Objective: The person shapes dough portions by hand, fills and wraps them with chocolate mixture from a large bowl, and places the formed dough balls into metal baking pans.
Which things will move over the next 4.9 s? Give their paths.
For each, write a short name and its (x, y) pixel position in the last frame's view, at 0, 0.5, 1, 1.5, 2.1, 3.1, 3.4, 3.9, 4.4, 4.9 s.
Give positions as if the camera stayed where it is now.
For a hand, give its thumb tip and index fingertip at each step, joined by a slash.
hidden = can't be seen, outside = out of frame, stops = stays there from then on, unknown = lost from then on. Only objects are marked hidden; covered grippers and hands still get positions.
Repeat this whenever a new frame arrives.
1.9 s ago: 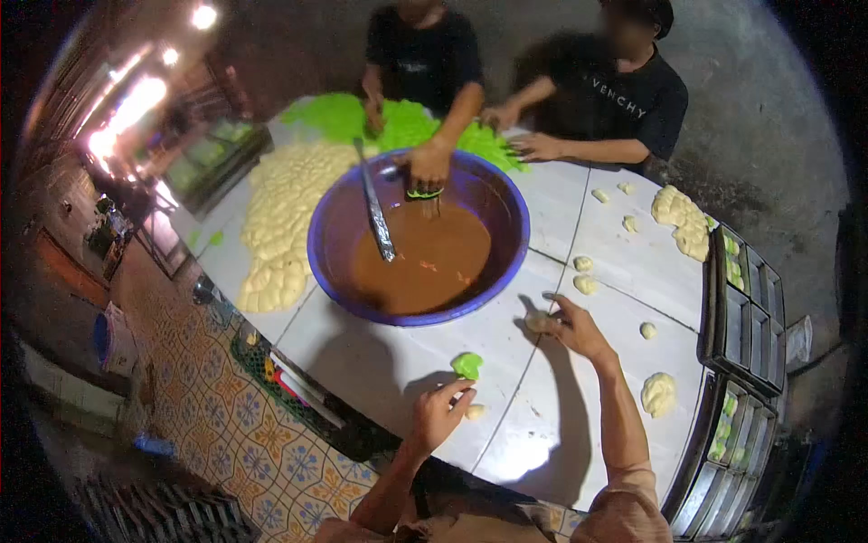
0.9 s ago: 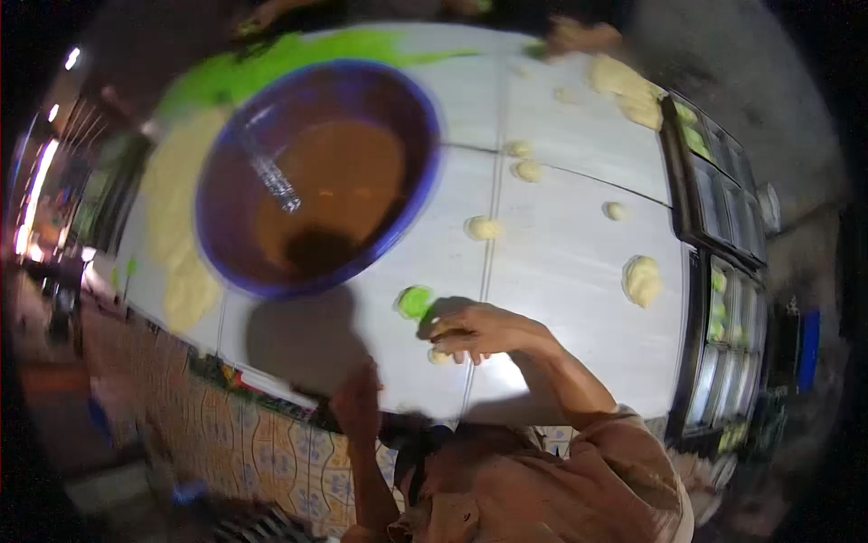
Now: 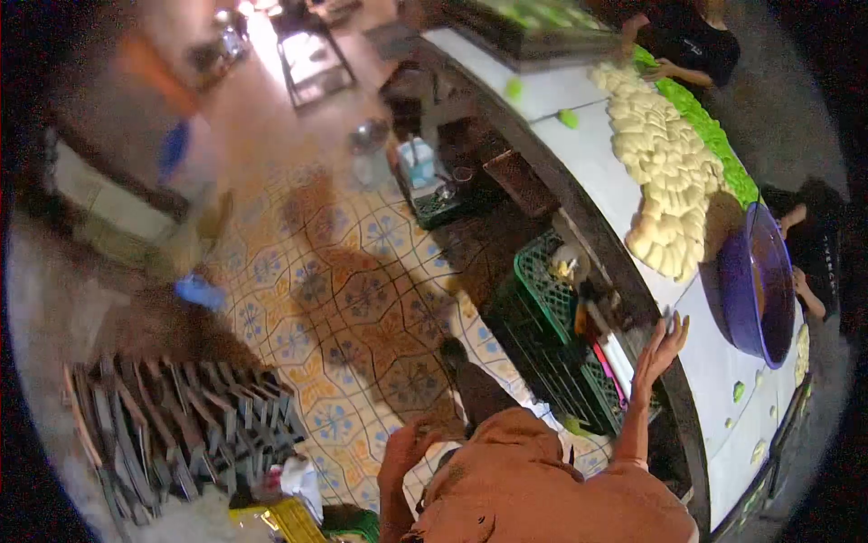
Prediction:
small green dough piece: (568, 119) (568, 119) (575, 126) (578, 125) (536, 211) (567, 529) outside (703, 518) (721, 483) (764, 409)
oblong green dough piece: (514, 90) (514, 90) (514, 90) (514, 90) (522, 97) (723, 426) (755, 449) (734, 439) stops
left hand: (437, 433)/(428, 420) (310, 252)/(304, 248) (340, 152)/(346, 144) (425, 92)/(434, 92) (518, 91)/(525, 89) (730, 429)/(732, 426) (758, 463)/(759, 457) (723, 483)/(731, 472) (726, 477)/(723, 472) (768, 428)/(769, 388)
right hand: (662, 321)/(673, 311) (549, 109)/(560, 88) (575, 123)/(591, 120) (579, 116)/(593, 121) (547, 206)/(557, 213) outside/(579, 530) outside (708, 524)/(708, 516) (726, 486)/(726, 482) (777, 406)/(772, 396)

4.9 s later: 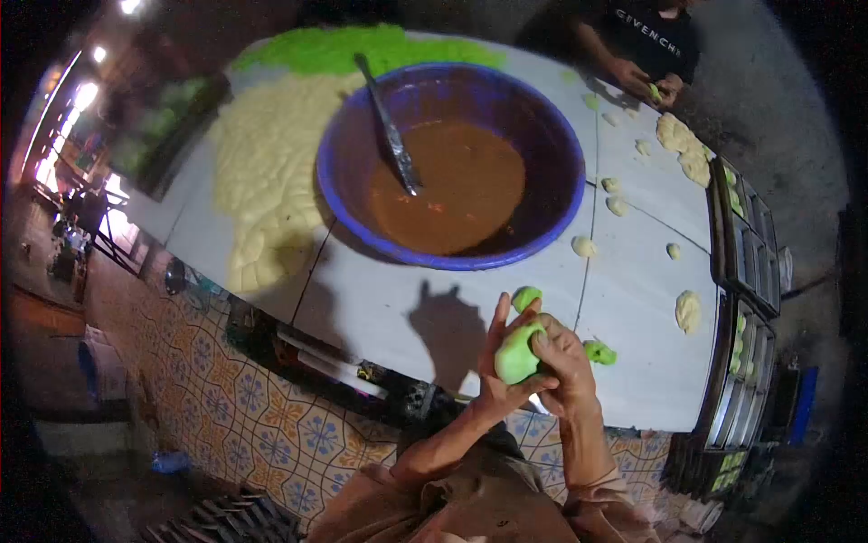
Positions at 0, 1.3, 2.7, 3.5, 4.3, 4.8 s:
small green dough piece: (517, 354) (561, 259) (617, 325) hidden (615, 327) (615, 327)
small cream dough ball: (673, 251) (673, 251) (673, 251) (673, 251) (672, 249) (650, 292)
left hand: (557, 378)/(518, 307) (526, 283)/(534, 280) (642, 312)/(648, 310) (578, 312)/(568, 294) (579, 309)/(570, 291) (641, 314)/(632, 289)
right hand: (535, 343)/(523, 324) (564, 214)/(556, 221) (654, 313)/(660, 312) (607, 255)/(609, 241) (675, 248)/(679, 239) (669, 275)/(653, 279)

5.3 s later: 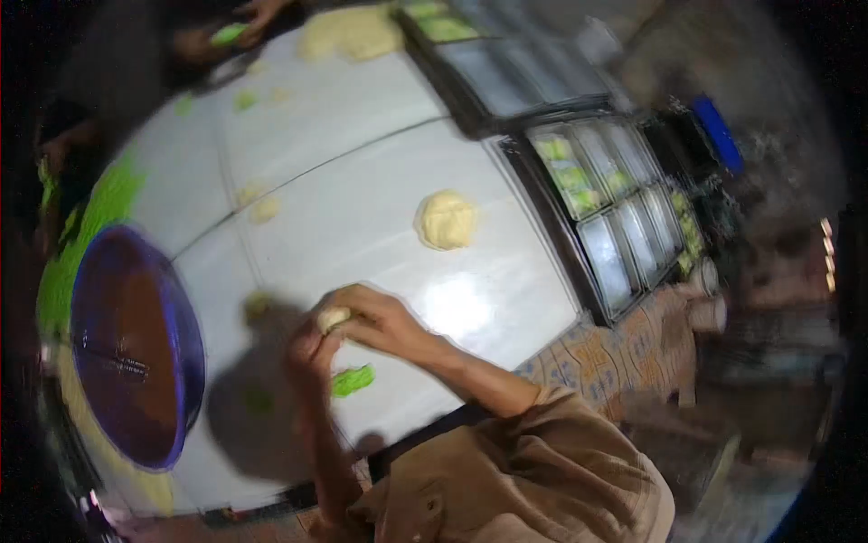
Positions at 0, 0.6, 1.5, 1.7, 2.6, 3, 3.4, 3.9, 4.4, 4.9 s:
small cream dough ball: (332, 319) (352, 310) stops
round green dough piece: hidden (310, 135) (310, 135) (310, 135) (373, 261) (340, 318) (324, 343) (296, 359) (293, 350) (303, 343)
left hand: (340, 332)/(333, 314) (325, 300)/(332, 292) (343, 347)/(313, 324) (322, 351)/(301, 335) (375, 284)/(349, 260) (331, 337)/(315, 315) (316, 359)/(308, 339) (308, 359)/(299, 345) (323, 363)/(264, 328) (302, 352)/(265, 328)
right hand: (343, 324)/(332, 307) (362, 307)/(350, 291) (334, 273)/(344, 274) (327, 168)/(335, 139) (393, 236)/(367, 230) (342, 319)/(336, 296) (343, 330)/(329, 321) (312, 366)/(305, 350) (329, 333)/(315, 312) (294, 353)/(289, 338)

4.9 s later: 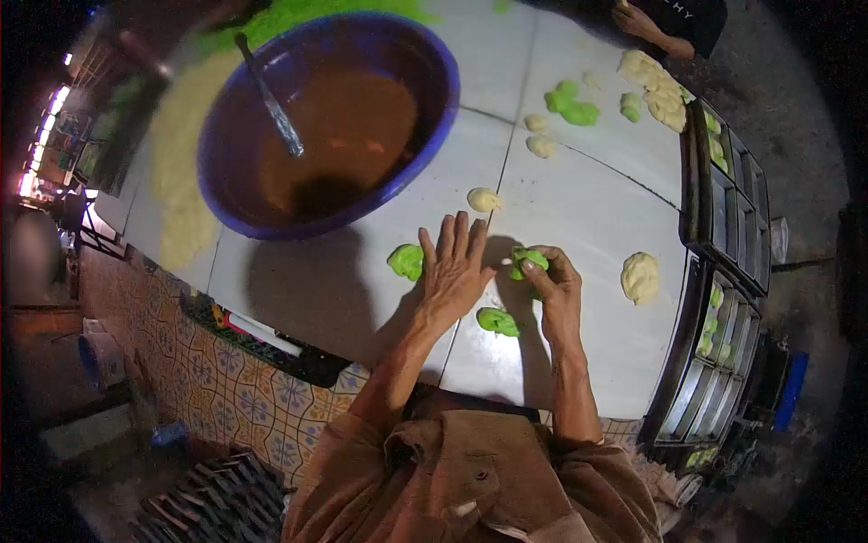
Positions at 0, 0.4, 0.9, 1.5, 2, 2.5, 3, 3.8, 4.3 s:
round green dough piece: (508, 263) (530, 267) (341, 198) (318, 184) (496, 225) (562, 270) (576, 285) (555, 264) (565, 271)
left hand: (488, 268)/(479, 223) (514, 258)/(504, 214) (419, 281)/(410, 245) (348, 276)/(351, 260) (464, 228)/(477, 222) (565, 248)/(565, 238) (565, 272)/(575, 265) (529, 298)/(516, 253) (552, 306)/(538, 247)
right hand: (525, 267)/(524, 252) (521, 276)/(527, 260) (323, 185)/(334, 172) (294, 186)/(302, 188) (514, 221)/(510, 201) (566, 261)/(560, 255) (574, 282)/(598, 266) (569, 272)/(561, 258) (554, 286)/(564, 265)

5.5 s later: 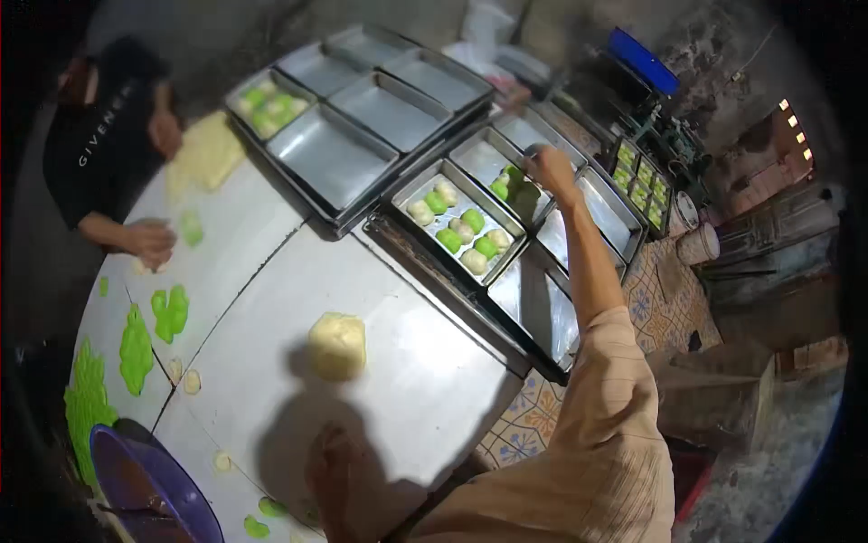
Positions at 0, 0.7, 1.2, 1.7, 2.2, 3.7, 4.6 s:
round green dough piece: hidden (492, 186) (548, 130) (541, 138) (532, 144) stops
large green dough lump: hidden hidden hidden hidden (251, 397) (262, 411) (264, 408)
left hand: (349, 448)/(333, 426) (410, 435)/(406, 422) (425, 424)/(418, 416) (428, 423)/(420, 415) (432, 431)/(424, 422) (240, 396)/(215, 379) (245, 388)/(223, 375)
right hand: (523, 161)/(526, 153) (498, 197)/(494, 177) (536, 141)/(540, 133) (545, 160)/(538, 139) (525, 202)/(527, 187) (254, 381)/(232, 363) (319, 226)/(305, 202)

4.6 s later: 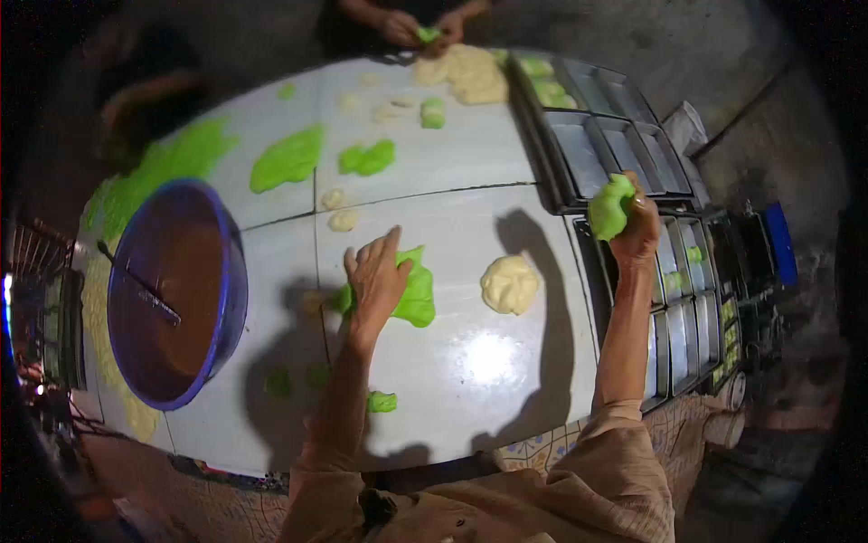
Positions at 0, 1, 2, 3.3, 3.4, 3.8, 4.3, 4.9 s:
large green dough lump: (404, 289) (385, 286) stops
green dough portion: (610, 206) (505, 315) (506, 338) (499, 376) (482, 370) (448, 342) (373, 375) (248, 411)
left hand: (408, 260)/(396, 236) (485, 319)/(479, 299) (488, 324)/(488, 318) (428, 364)/(426, 346) (440, 370)/(434, 338) (419, 376)/(413, 358) (359, 383)/(345, 352) (266, 407)/(226, 380)
right hand: (635, 200)/(619, 179) (515, 324)/(512, 304) (515, 335)/(514, 313) (498, 376)/(496, 365) (482, 370)/(479, 360) (452, 351)/(455, 331) (379, 367)/(381, 354) (237, 408)/(238, 382)

